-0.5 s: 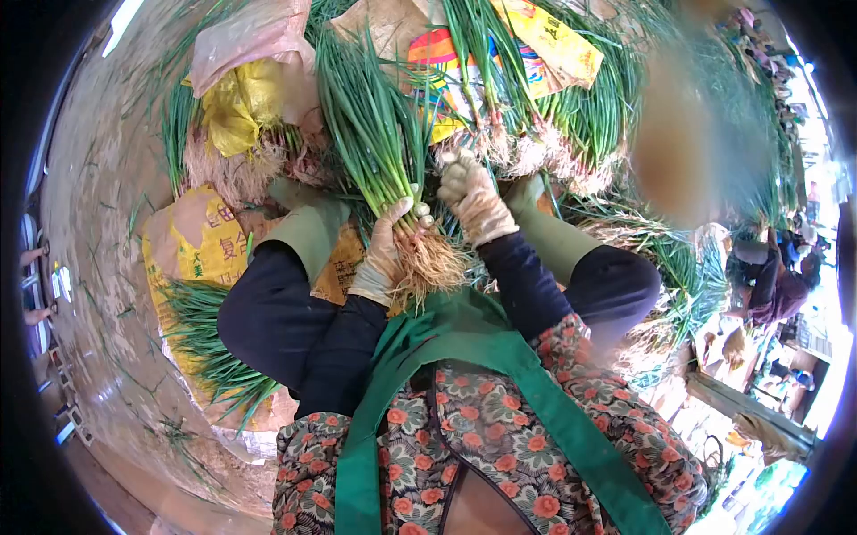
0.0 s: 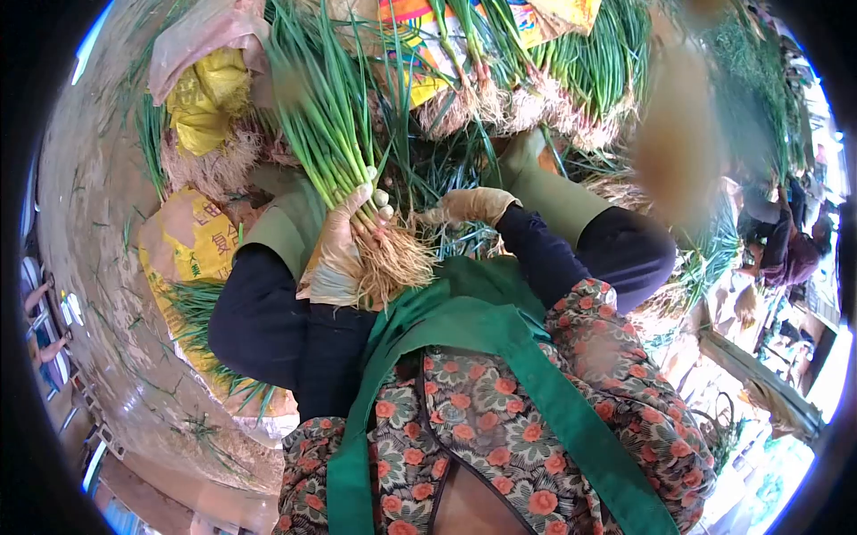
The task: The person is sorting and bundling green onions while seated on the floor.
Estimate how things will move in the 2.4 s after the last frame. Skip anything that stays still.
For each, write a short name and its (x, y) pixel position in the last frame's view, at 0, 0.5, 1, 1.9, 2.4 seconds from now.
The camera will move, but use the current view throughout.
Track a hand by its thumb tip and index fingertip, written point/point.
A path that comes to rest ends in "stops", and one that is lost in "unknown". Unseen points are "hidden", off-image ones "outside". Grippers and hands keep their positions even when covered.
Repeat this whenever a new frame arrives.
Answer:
left hand: (363, 188)/(374, 174) (376, 180)/(386, 187) (396, 188)/(401, 189) (370, 185)/(396, 172) (359, 181)/(389, 168)
right hand: (431, 211)/(437, 208) (412, 143)/(419, 134) (408, 163)/(409, 164) (432, 169)/(432, 142) (452, 104)/(454, 90)

